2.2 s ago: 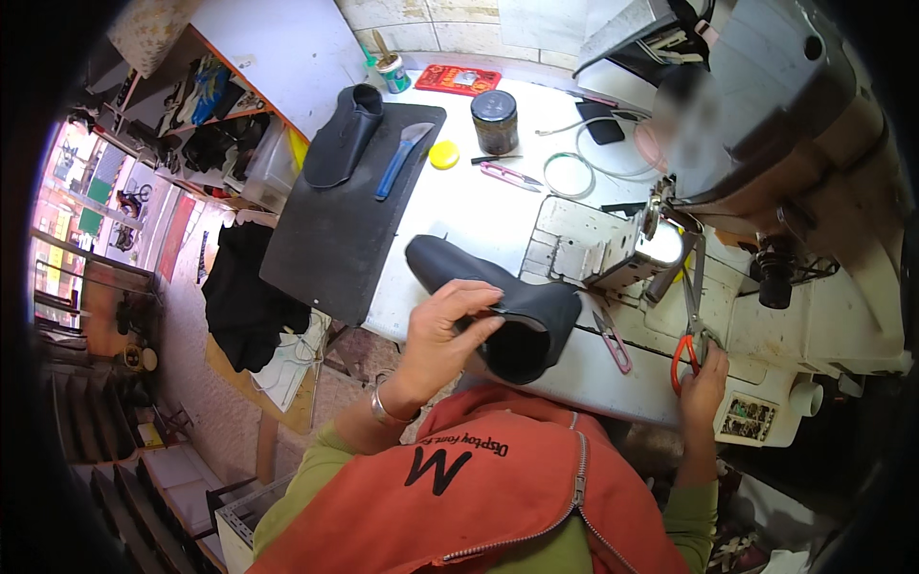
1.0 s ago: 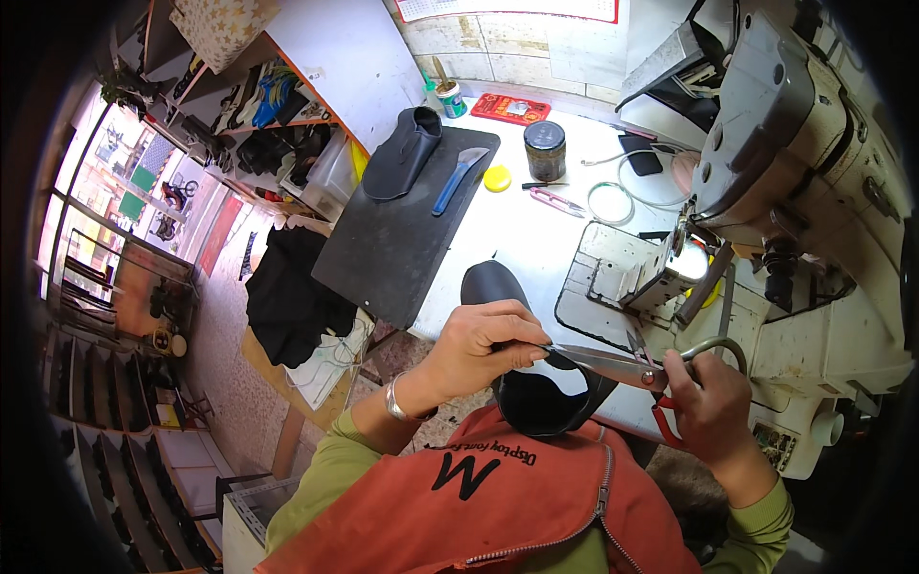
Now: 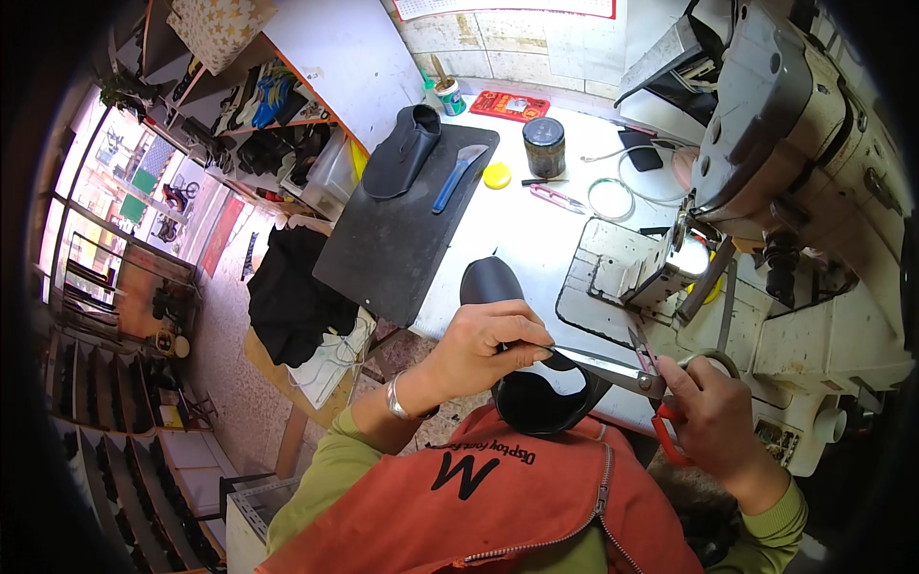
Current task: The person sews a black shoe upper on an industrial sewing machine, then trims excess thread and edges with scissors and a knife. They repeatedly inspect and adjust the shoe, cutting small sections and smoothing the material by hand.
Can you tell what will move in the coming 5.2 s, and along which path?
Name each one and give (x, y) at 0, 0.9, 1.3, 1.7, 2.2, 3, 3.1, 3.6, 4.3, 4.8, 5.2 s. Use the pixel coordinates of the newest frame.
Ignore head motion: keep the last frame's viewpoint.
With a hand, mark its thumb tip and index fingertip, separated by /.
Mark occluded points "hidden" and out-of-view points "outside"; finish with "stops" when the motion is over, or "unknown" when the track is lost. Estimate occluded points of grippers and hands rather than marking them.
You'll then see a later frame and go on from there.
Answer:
black leather shoe upper: (527, 366) (531, 375) (535, 382) (544, 377) (516, 370) (516, 360) (515, 363) (518, 371) (508, 334) (532, 337) (544, 322)
large red-handled scissors: (646, 383) (653, 386) (655, 388) (645, 388) (629, 410) (627, 445) (626, 445) (620, 382) (583, 323) (629, 356) (714, 349)
left hand: (543, 355)/(551, 341) (543, 362)/(549, 351) (542, 368)/(548, 360) (547, 366)/(553, 355) (535, 373)/(538, 360) (522, 399)/(516, 385) (518, 403)/(511, 390) (507, 349)/(505, 338) (527, 280)/(533, 275) (545, 287)/(554, 281) (534, 347)/(545, 284)
right hand: (672, 398)/(662, 362) (685, 393)/(673, 354) (688, 392)/(677, 354) (659, 406)/(654, 368) (661, 406)/(653, 372) (653, 431)/(647, 393) (651, 430)/(645, 393) (624, 385)/(625, 347) (574, 355)/(582, 327) (620, 397)/(634, 367) (711, 390)/(740, 361)

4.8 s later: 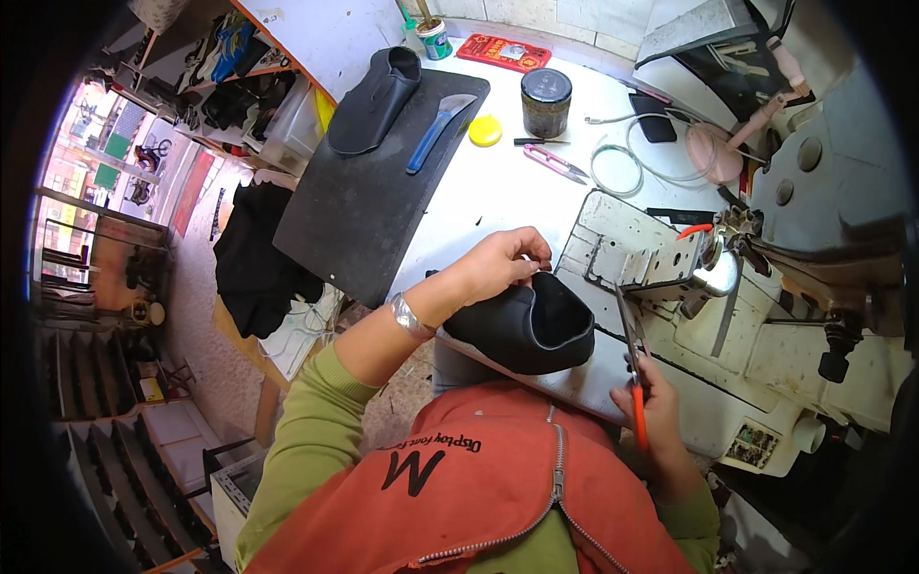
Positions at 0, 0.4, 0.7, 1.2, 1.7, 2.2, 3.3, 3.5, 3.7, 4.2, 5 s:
black leather shoe upper: (520, 324) (538, 317) (536, 302) (538, 302) (531, 319) (548, 314) (544, 311) (538, 308) (547, 308) (534, 367) (530, 371)
large red-handled scissors: (633, 366) (718, 357) (725, 346) stops
pink thread snips: (643, 344) (643, 344) (643, 344) (637, 347) (652, 355) (590, 327) (612, 310) (604, 329) (594, 319) (617, 311) (571, 330)
left hand: (537, 267)/(547, 261) (524, 344)/(541, 272) (505, 306)/(535, 281) (534, 279)/(525, 255) (537, 261)/(534, 266) (544, 289)/(542, 294) (507, 260)/(508, 267) (436, 220)/(428, 219) (514, 277)/(509, 257) (540, 307)/(539, 287) (535, 318)/(525, 281)
right hand: (613, 394)/(629, 361) (702, 386)/(735, 361) (733, 374)/(745, 363) (633, 355)/(643, 333) (653, 371)/(652, 354) (600, 333)/(602, 296) (598, 323)/(606, 286) (592, 333)/(608, 286) (585, 323)/(594, 282) (593, 314)/(609, 282) (571, 344)/(583, 323)

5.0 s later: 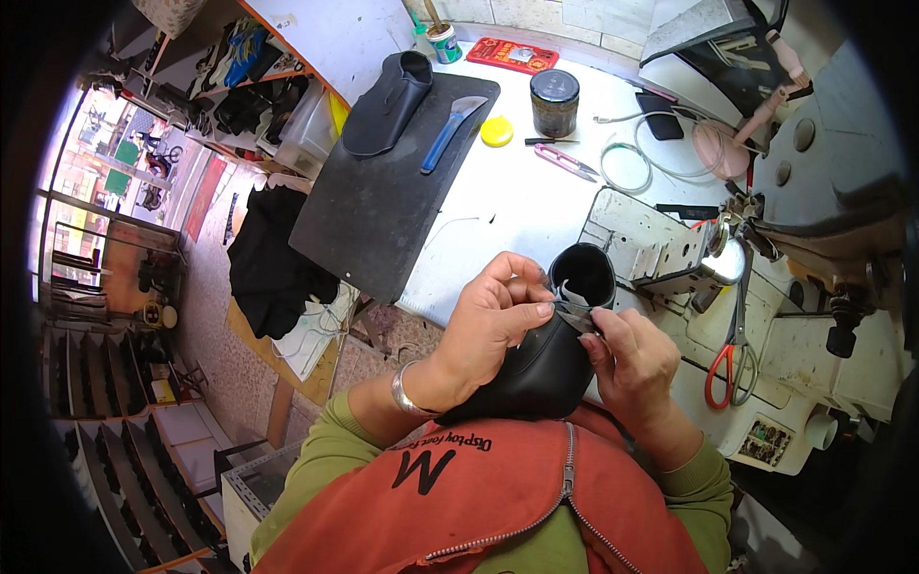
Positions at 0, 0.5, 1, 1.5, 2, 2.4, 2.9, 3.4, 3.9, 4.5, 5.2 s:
black leather shoe upper: (543, 362) (542, 363) (553, 362) (549, 361) (531, 378) (543, 365) (541, 396) stops
pink thread snips: (583, 320) (583, 317) (641, 308) (610, 314) (607, 327) (621, 337) (614, 370) (604, 373) stops
left hand: (548, 308)/(538, 273) (550, 306)/(538, 276) (553, 307)/(550, 292) (559, 324)/(563, 314) (562, 329)/(564, 326) (574, 329)/(578, 323) (585, 360)/(586, 368) (587, 359)/(587, 373) (587, 360)/(586, 376) (589, 362)/(588, 376) (578, 355)/(578, 371)
right hand: (583, 334)/(594, 313) (587, 332)/(596, 317) (609, 318)/(625, 288) (582, 339)/(592, 302) (579, 355)/(587, 315) (592, 365)/(599, 334) (610, 386)/(629, 356) (607, 386)/(623, 370) (609, 382)/(626, 371) (606, 388)/(627, 374) (615, 380)/(635, 371)

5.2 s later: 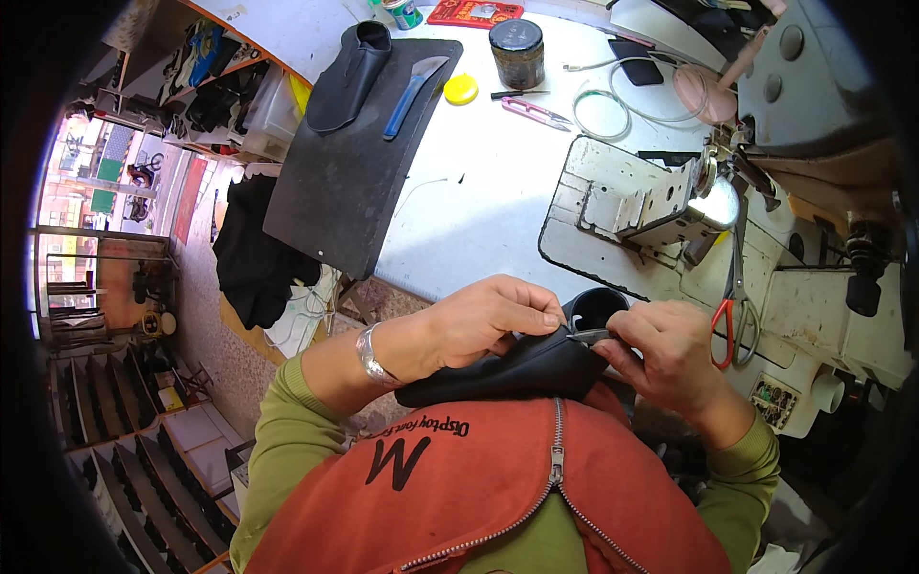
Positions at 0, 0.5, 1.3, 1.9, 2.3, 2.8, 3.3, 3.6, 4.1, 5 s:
black leather shoe upper: (520, 367) (520, 277) (553, 319) (545, 329) (544, 333) (546, 336) (548, 326) (545, 320) (549, 321) (561, 314)
pink thread snips: (592, 337) (564, 202) (553, 225) (539, 246) (522, 258) (521, 261) (546, 236) (581, 247) (586, 247) (602, 255)
left hand: (557, 318)/(559, 335) (503, 213)/(514, 216) (500, 252)/(498, 246) (499, 265)/(498, 263) (495, 280)/(494, 273) (495, 290)/(495, 279) (503, 267)/(505, 261) (526, 243)/(532, 238) (523, 255)/(517, 247) (565, 241)/(557, 239)
right hand: (601, 343)/(623, 332) (565, 224)/(565, 217) (533, 258)/(522, 231) (543, 268)/(544, 242) (537, 278)/(530, 255) (536, 282)/(536, 259) (554, 266)/(556, 241) (557, 271)/(558, 241) (565, 266)/(564, 248) (612, 275)/(621, 244)

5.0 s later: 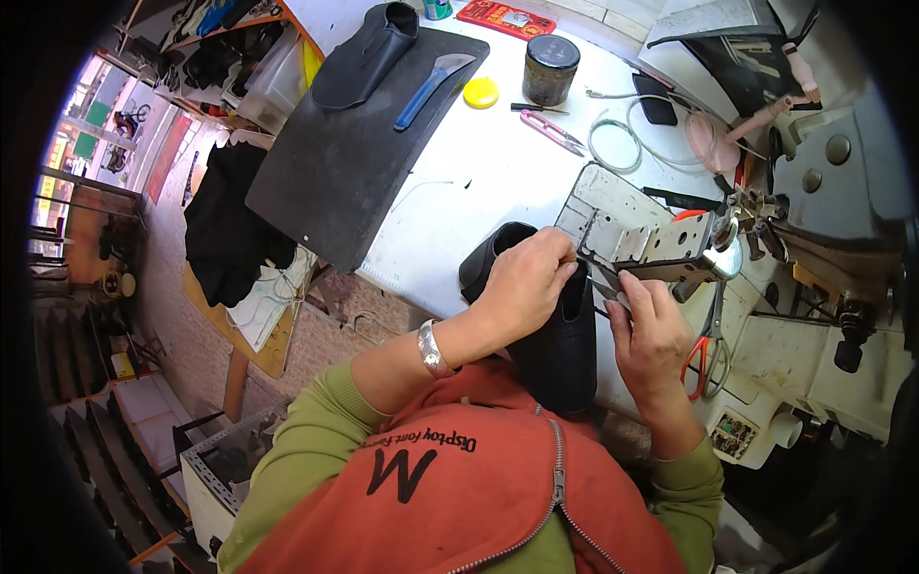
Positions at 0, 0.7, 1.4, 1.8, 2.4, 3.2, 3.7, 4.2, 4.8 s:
black leather shoe upper: (549, 333) (553, 331) (552, 317) (545, 320) (516, 327) (513, 227) (513, 227) (474, 243) (454, 261)
pink thread snips: (609, 284) (598, 267) (665, 310) stops
left hand: (569, 265)/(562, 261) (570, 270)/(565, 265) (491, 295)/(512, 248) (506, 315)/(498, 303) (486, 346)/(465, 349) (531, 297)/(533, 286) (436, 304)/(428, 316) (390, 288)/(340, 226) (416, 268)/(397, 221)
right hand: (611, 303)/(625, 276) (618, 287)/(623, 280) (660, 345)/(662, 334) (606, 367)/(626, 349) (569, 344)/(568, 349) (553, 288)/(537, 302) (447, 318)/(454, 307) (447, 220)/(438, 184) (481, 339)/(514, 210)

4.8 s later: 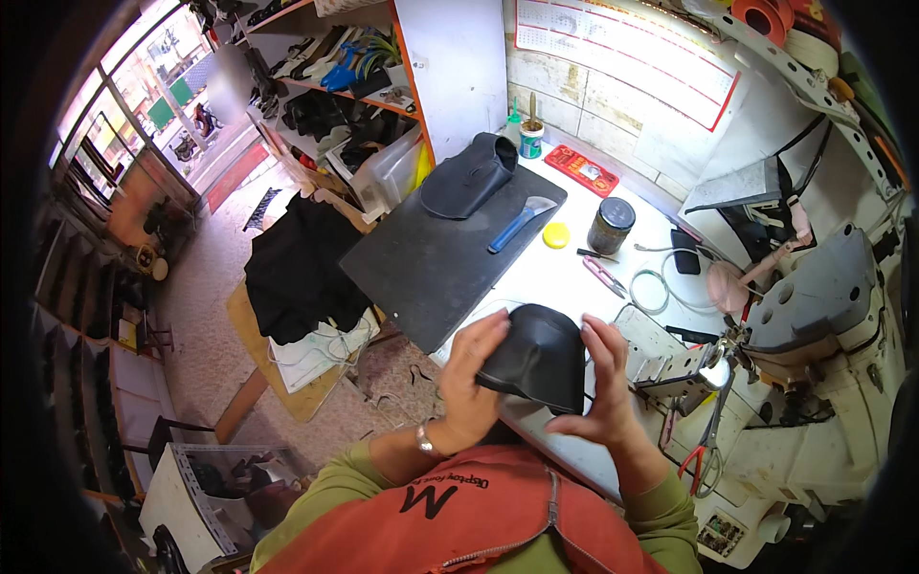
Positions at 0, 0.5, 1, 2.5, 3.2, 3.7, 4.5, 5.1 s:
black leather shoe upper: (534, 359) (522, 361) (552, 360) (537, 434) (548, 446) (553, 391) (532, 382) (548, 414)
left hand: (509, 358)/(510, 323) (552, 406)/(577, 404) (518, 370)/(503, 335) (526, 423)/(512, 407) (532, 450)/(521, 441) (527, 437)/(515, 428) (539, 380)/(519, 301) (519, 382)/(537, 396)
right hand: (541, 415)/(583, 331) (532, 392)/(545, 362) (557, 388)/(560, 381) (544, 426)/(562, 408) (568, 441)/(586, 427) (549, 437)/(552, 424) (571, 381)/(562, 347) (595, 386)/(562, 383)

